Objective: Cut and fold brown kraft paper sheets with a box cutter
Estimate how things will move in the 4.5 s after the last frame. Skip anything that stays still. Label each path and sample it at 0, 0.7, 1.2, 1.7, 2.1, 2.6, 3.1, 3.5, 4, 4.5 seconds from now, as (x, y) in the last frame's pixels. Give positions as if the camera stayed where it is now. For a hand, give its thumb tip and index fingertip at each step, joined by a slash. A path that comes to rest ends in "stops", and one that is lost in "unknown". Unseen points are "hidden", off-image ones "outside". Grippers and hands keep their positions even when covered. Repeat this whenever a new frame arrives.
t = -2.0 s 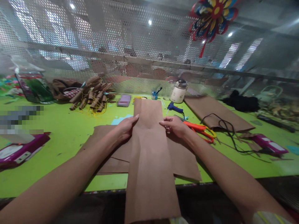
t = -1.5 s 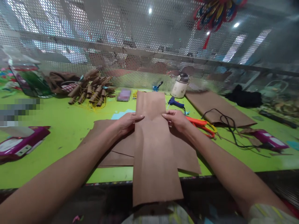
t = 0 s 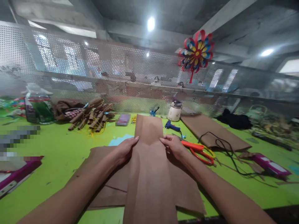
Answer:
long brown kraft paper strip: (150, 169) (150, 172) (151, 171) (152, 174) (151, 186) (154, 188) (155, 191) (156, 189) (157, 187) (159, 182)
left hand: (142, 139)/(145, 141) (145, 139)/(148, 141) (144, 141)/(149, 145) (144, 142)/(147, 144) (142, 138)/(144, 136) (146, 141)/(149, 139) (147, 142)/(149, 138) (146, 141)/(149, 139) (147, 142)/(150, 141) (142, 140)/(144, 139)
right hand: (159, 139)/(163, 143) (161, 137)/(165, 141) (162, 137)/(163, 139) (161, 139)/(163, 142) (156, 149)/(162, 152) (161, 136)/(163, 139) (161, 136)/(164, 140) (162, 136)/(164, 139) (162, 137)/(165, 139) (163, 140)/(161, 131)

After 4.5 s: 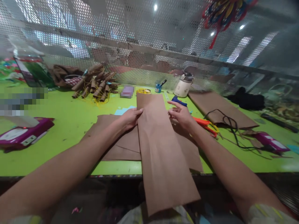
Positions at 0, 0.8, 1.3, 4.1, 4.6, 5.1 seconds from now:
long brown kraft paper strip: (160, 146) (159, 133) (158, 129) (160, 147) (161, 143) (161, 144)
left hand: (145, 111)/(148, 110) (143, 107)/(145, 105) (147, 112)/(149, 109) (149, 118)/(153, 115) (144, 106)/(148, 105) (153, 115)/(150, 105)
right hand: (168, 111)/(166, 103) (163, 120)/(161, 116) (164, 115)/(161, 110) (168, 115)/(165, 114) (173, 115)/(168, 115) (173, 114)/(167, 107)

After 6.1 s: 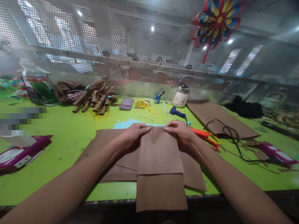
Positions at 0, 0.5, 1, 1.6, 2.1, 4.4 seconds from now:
long brown kraft paper strip: (160, 165) (162, 167) (163, 175) (164, 176) (166, 177) (166, 170)
left hand: (153, 128)/(154, 132) (153, 129)/(153, 133) (158, 135)/(154, 137) (158, 136)/(153, 138) (157, 135)/(154, 139) (154, 132)/(147, 139)
right hand: (164, 130)/(166, 129) (165, 131)/(167, 130) (162, 135)/(164, 133) (162, 136)/(164, 135) (160, 136)/(161, 137) (166, 130)/(176, 135)

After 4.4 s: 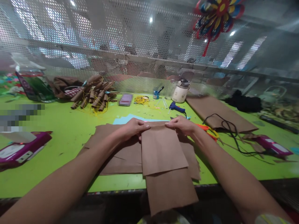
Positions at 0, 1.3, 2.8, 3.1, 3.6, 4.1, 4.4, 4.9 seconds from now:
long brown kraft paper strip: (165, 163) (171, 173) (164, 154) (158, 149) (159, 151) (159, 151) (159, 151) (158, 142)
left hand: (153, 127)/(147, 134) (157, 131)/(150, 138) (152, 124)/(148, 125) (147, 123)/(146, 120) (148, 126)/(150, 119) (143, 157)/(148, 158) (139, 172)/(150, 157) (148, 161)/(147, 160)
right hand: (165, 125)/(175, 129) (159, 133)/(169, 132) (167, 118)/(172, 121) (167, 119)/(167, 115) (163, 154)/(156, 150) (177, 159)/(167, 156) (192, 177)/(171, 160) (179, 157)/(174, 160)

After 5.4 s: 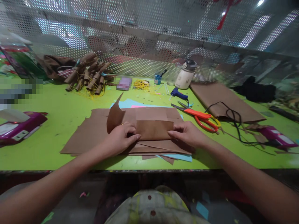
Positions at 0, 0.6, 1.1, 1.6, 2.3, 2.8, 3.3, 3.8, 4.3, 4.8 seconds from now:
left hand: (141, 135)/(133, 142) (139, 137)/(134, 141) (139, 137)/(135, 140) (139, 137)/(141, 125) (138, 146)/(154, 139) (147, 155)/(152, 141) (136, 158)/(144, 142) (132, 154)/(139, 143) (143, 134)/(136, 140) (136, 126)/(133, 126)
right hand: (169, 133)/(176, 139) (167, 132)/(168, 134) (168, 134)/(162, 125) (166, 134)/(163, 129) (165, 146)/(154, 141) (169, 146)/(158, 143) (177, 146)/(167, 144) stops

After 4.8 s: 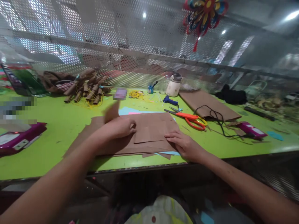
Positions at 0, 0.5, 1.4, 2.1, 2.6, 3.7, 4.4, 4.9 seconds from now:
orange box cutter: (187, 116) (187, 116) (184, 115) (180, 127) (185, 133) (185, 138) stops
left hand: (135, 130)/(133, 131) (136, 124)/(133, 129) (148, 130)/(142, 130) (148, 130)/(143, 130) (148, 129)/(142, 130) (147, 135)/(155, 131) stops
right hand: (173, 143)/(165, 143) (163, 134)/(159, 135) (184, 116)/(186, 116) (182, 130)/(177, 126) (186, 131)/(182, 135) (187, 142)/(179, 137) (186, 142)/(177, 136) (183, 142)/(174, 137)

